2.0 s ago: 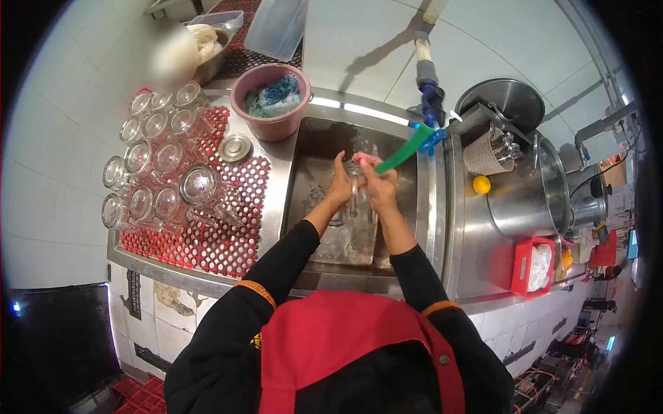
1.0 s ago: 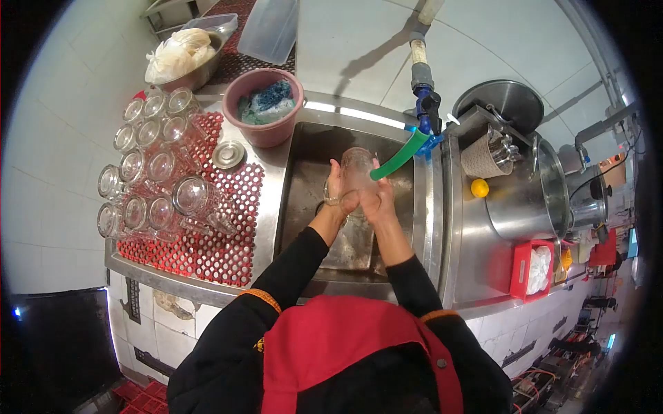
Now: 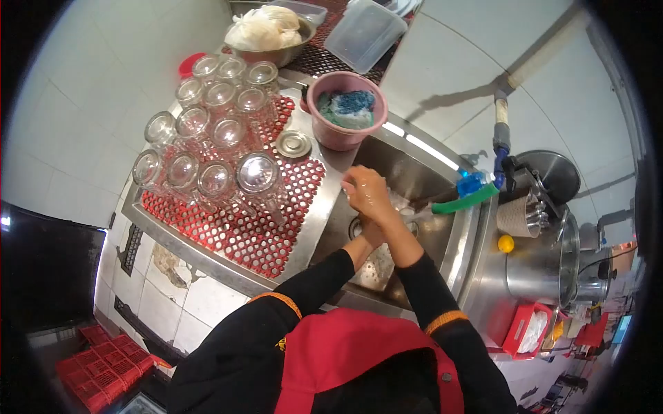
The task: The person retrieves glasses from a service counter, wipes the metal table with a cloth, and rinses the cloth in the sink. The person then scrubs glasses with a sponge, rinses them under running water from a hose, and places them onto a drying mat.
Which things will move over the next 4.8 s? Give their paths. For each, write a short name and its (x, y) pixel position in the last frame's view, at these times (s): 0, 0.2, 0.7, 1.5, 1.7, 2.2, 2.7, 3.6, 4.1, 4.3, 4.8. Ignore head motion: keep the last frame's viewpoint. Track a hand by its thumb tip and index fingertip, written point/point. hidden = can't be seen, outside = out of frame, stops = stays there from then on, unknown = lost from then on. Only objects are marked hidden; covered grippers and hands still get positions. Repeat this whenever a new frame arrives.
clear glass mug with handle: (385, 205) (388, 205) (394, 206) (405, 208) (404, 204) (406, 212) (398, 207) (410, 216) (406, 221) (406, 216) (416, 210)
small round metal lid: (293, 144) (292, 143) (294, 112) (299, 119) stops
left hand: (395, 215)/(396, 207) (386, 214)/(391, 216) (371, 210)/(381, 211) (393, 186)/(400, 192) (393, 183)/(400, 190) (397, 189)/(404, 197) (409, 196)/(409, 198) (403, 187)/(419, 197) (396, 204)/(400, 208) (390, 200)/(392, 194) (418, 205)/(419, 187)
right hand: (348, 181)/(349, 178) (304, 162)/(299, 156) (289, 124)/(292, 117) (512, 163)/(525, 173) (509, 159)/(518, 166) (504, 190)/(494, 200) (395, 204)/(394, 203) (422, 213)/(422, 201) (436, 208)/(426, 207) (439, 213)/(426, 208) (414, 205)/(409, 201)

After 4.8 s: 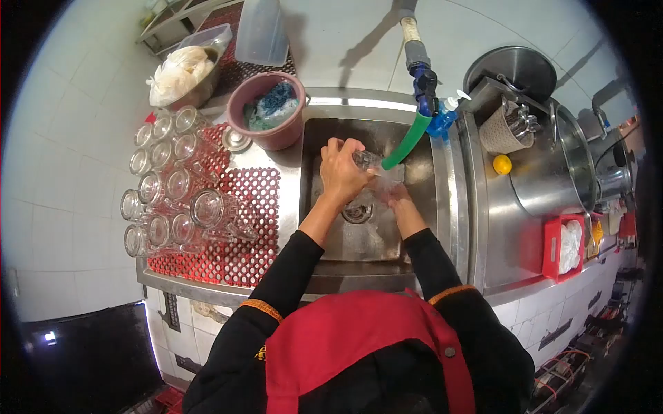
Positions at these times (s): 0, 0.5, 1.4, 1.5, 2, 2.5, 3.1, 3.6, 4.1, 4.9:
clear glass mug with handle: (375, 173) (270, 160) (225, 171) stops
bunch of metal spoons: hidden hidden hidden (367, 165) (371, 199) (365, 199) (367, 214) (361, 211) (366, 199) (429, 163)
left hand: (369, 169)/(359, 151) (274, 159)/(264, 132) (306, 165)/(298, 156) (342, 162)/(335, 183) (382, 178)/(389, 183) (370, 185)/(376, 189) (374, 196)/(380, 199) (371, 183)/(372, 184) (379, 182)/(383, 173) (408, 185)/(398, 181)
right hand: (376, 168)/(371, 164) (377, 190)/(378, 188) (371, 179)/(366, 169) (370, 191)/(366, 177) (387, 180)/(395, 170) (377, 176)/(379, 153) (362, 176)/(355, 168) (368, 164)/(363, 160) (369, 183)/(362, 179) (452, 152)/(446, 141)

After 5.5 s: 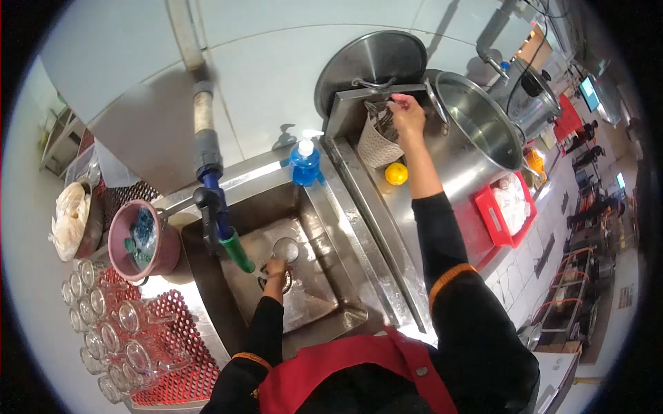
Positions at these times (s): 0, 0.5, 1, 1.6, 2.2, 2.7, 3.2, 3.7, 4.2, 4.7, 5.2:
clear glass mug with handle: (285, 252) (260, 276) (270, 288) (237, 310) (258, 266) (257, 263) (247, 261) (249, 271) (248, 269) (239, 271) (240, 270)
left hand: (282, 259)/(284, 259) (252, 281)/(256, 283) (270, 288)/(260, 277) (281, 313)/(276, 299) (250, 268)/(259, 264) (250, 249)/(258, 246) (245, 252)/(238, 245) (228, 253)/(239, 246) (218, 263)/(248, 244) (221, 257)/(230, 250) (232, 255)/(240, 249)
right hand: (390, 102)/(394, 97) (288, 248)/(289, 238) (285, 279)/(281, 275) (267, 300)/(259, 294) (269, 265)/(269, 258) (261, 274)/(257, 270) (244, 258)/(241, 256) (242, 271)/(239, 258) (250, 245)/(242, 237) (257, 281)/(258, 275) (244, 264)/(242, 258)

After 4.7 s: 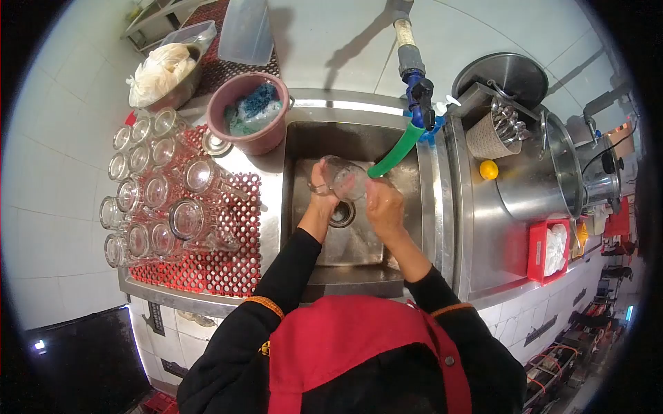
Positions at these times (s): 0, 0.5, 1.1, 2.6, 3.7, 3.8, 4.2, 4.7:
clear glass mug with handle: (343, 179) (342, 180) (361, 190) (350, 195) (338, 208) (329, 213) (222, 319) (166, 293)
left hand: (325, 161)/(336, 159) (340, 163)/(347, 162) (344, 176)/(360, 183) (330, 187)/(324, 180) (328, 208)/(302, 189) (319, 223)/(296, 199) (254, 295)/(236, 274) (197, 285)/(184, 270)
right hand: (364, 193)/(364, 189) (354, 173)/(353, 168) (384, 170)/(379, 172) (378, 179)/(375, 177) (362, 174)/(355, 170) (364, 173)/(357, 167) (407, 143)/(404, 143) (417, 113)/(423, 98)

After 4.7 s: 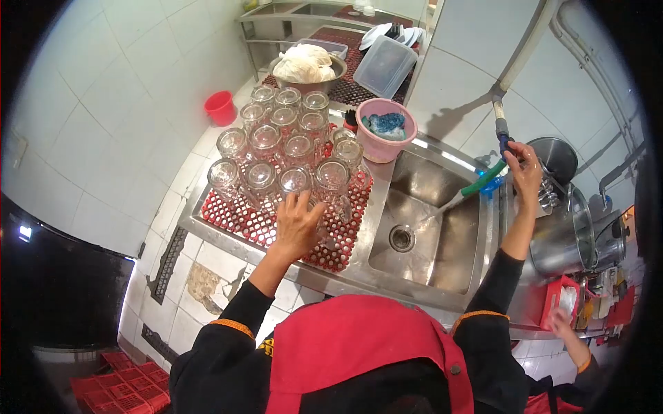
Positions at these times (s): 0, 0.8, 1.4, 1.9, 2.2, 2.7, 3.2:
clear glass mug with handle: (305, 216) (321, 216) (322, 227) (325, 225) (336, 237) (360, 270) hidden
left hand: (320, 229)/(324, 207) (327, 243)/(338, 200) (327, 245)/(340, 204) (326, 248)/(342, 204) (337, 236)/(337, 204) (428, 355)/(442, 346) (379, 330)/(377, 322)
right hand: (511, 151)/(514, 145) (478, 191)/(488, 190) (507, 140)/(519, 140) (439, 249)/(443, 245) (424, 265)/(424, 262) (474, 340)/(481, 330) outside

